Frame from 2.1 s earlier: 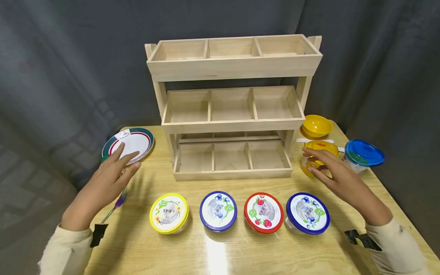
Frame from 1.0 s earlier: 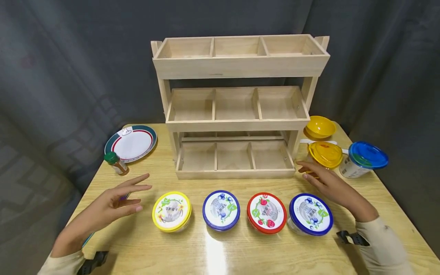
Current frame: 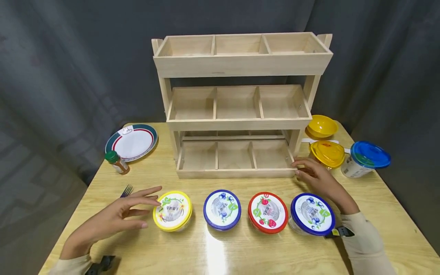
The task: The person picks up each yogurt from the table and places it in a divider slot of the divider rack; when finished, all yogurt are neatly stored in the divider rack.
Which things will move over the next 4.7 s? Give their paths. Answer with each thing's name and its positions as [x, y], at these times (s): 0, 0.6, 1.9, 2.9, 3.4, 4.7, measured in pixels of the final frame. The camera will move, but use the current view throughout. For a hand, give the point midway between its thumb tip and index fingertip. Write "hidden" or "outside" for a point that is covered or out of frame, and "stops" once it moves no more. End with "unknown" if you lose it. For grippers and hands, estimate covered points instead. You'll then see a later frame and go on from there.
yogurt cup with yellow lid: [173, 211] [173, 211] [174, 211] [174, 205] [174, 197] [171, 160]
left hand: [153, 216] [162, 220] [166, 224] [165, 218] [165, 208] [162, 175]

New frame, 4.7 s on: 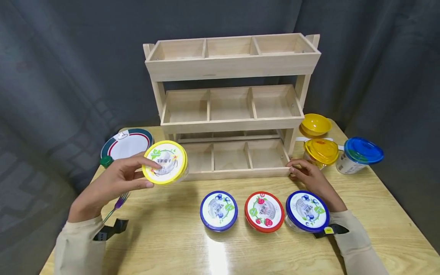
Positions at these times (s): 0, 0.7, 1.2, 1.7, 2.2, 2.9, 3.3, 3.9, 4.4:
yogurt cup with yellow lid: [166, 163] [161, 143] [162, 125] [161, 113] [166, 106] [170, 105] [171, 103] [175, 103] [177, 103]
left hand: [157, 178] [152, 161] [155, 142] [155, 131] [160, 123] [166, 120] [168, 118] [173, 115] [174, 112]

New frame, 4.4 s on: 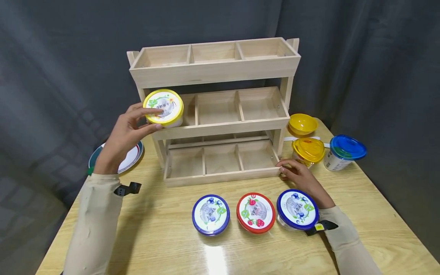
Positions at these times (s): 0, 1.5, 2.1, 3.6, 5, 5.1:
left hand: [161, 118] [146, 112] [134, 126] [166, 185] [195, 218] [196, 219]

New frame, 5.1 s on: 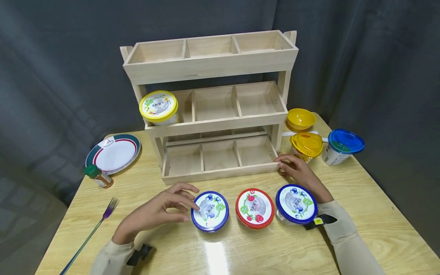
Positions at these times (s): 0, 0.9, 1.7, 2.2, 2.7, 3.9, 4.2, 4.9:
yogurt cup with blue lid: [210, 212] [211, 212] [214, 213] [214, 213] [210, 208] [198, 171] [199, 165] [198, 131]
left hand: [194, 217] [202, 223] [207, 225] [206, 224] [202, 218] [188, 184] [188, 177] [189, 145]

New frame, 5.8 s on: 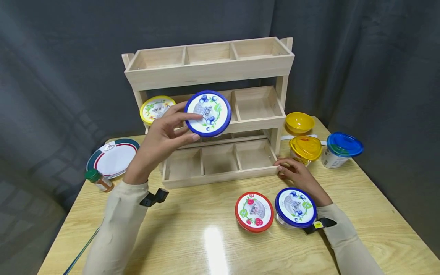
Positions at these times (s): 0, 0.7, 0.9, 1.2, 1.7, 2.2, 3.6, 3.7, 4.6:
yogurt cup with blue lid: [208, 114] [211, 104] [211, 103] [210, 101] [210, 104] [208, 107] stops
left hand: [201, 127] [206, 117] [206, 116] [206, 113] [208, 112] [206, 112] [207, 151] [212, 157] [241, 209]

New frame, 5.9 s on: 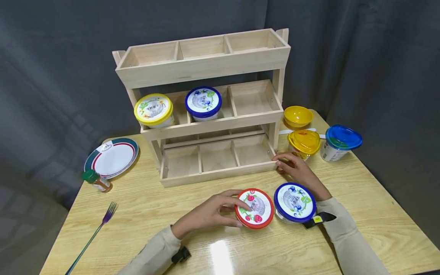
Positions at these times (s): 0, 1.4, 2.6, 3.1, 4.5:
yogurt cup with red lid: [254, 209] [236, 197] [187, 161] [180, 156] [183, 160]
left hand: [250, 221] [228, 208] [180, 175] [173, 168] [175, 167]

